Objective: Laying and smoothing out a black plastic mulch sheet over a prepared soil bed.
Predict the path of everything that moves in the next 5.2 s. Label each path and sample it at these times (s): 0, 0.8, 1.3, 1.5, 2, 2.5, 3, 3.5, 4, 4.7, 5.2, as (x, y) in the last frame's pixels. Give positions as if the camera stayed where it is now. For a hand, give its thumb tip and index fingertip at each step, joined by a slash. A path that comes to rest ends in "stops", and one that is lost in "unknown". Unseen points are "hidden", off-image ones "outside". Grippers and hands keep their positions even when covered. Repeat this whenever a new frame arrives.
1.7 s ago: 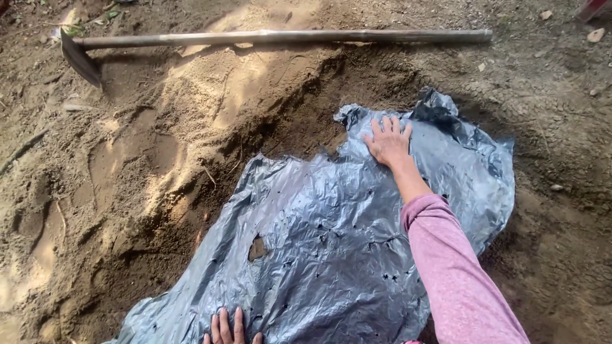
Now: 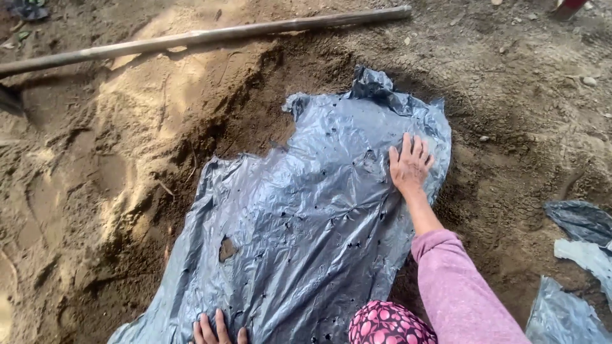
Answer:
black plastic mulch sheet: (268, 263) (245, 308) (247, 331) (249, 318) (250, 315) (247, 313) (245, 310) (236, 312) (241, 300) (238, 306) (245, 337)
left hand: (244, 326)/(218, 310) (326, 319)/(295, 291) (186, 324)/(176, 321) (158, 307)/(152, 301) (164, 263)/(169, 265) (154, 277)/(151, 279) (174, 233)/(167, 233) (232, 269)/(210, 261) (228, 269)/(204, 260) (228, 269)/(207, 262) outside
right hand: (392, 149)/(406, 134) (261, 224)/(252, 202) (252, 231)/(249, 212) (255, 235)/(245, 211) (253, 234)/(244, 211) (253, 234)/(244, 210) (253, 233)/(244, 208) (253, 236)/(245, 210) (237, 180)/(252, 165) (262, 152)/(269, 136) (202, 305)/(184, 294)

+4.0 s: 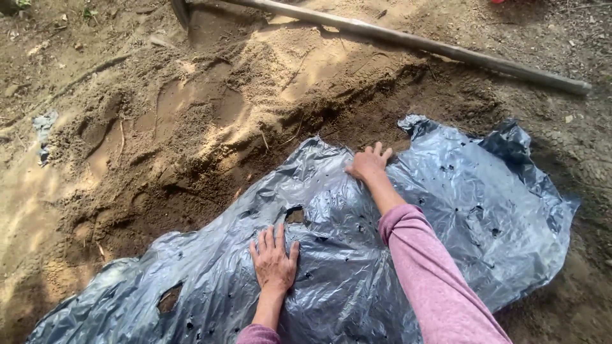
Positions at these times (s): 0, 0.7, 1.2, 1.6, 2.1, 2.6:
black plastic mulch sheet: (292, 277) (288, 281) (281, 312) (268, 315) (258, 307) (259, 303)
left hand: (296, 243)/(280, 223) (296, 243)/(281, 226) (190, 304)/(177, 286) (96, 314)/(92, 310) (134, 321)/(122, 312) (130, 321)/(118, 310)
right hand: (341, 169)/(357, 163) (382, 157)/(396, 145) (259, 261)/(249, 241) (195, 285)/(182, 265) (163, 249)/(157, 235) (160, 237)/(170, 227)

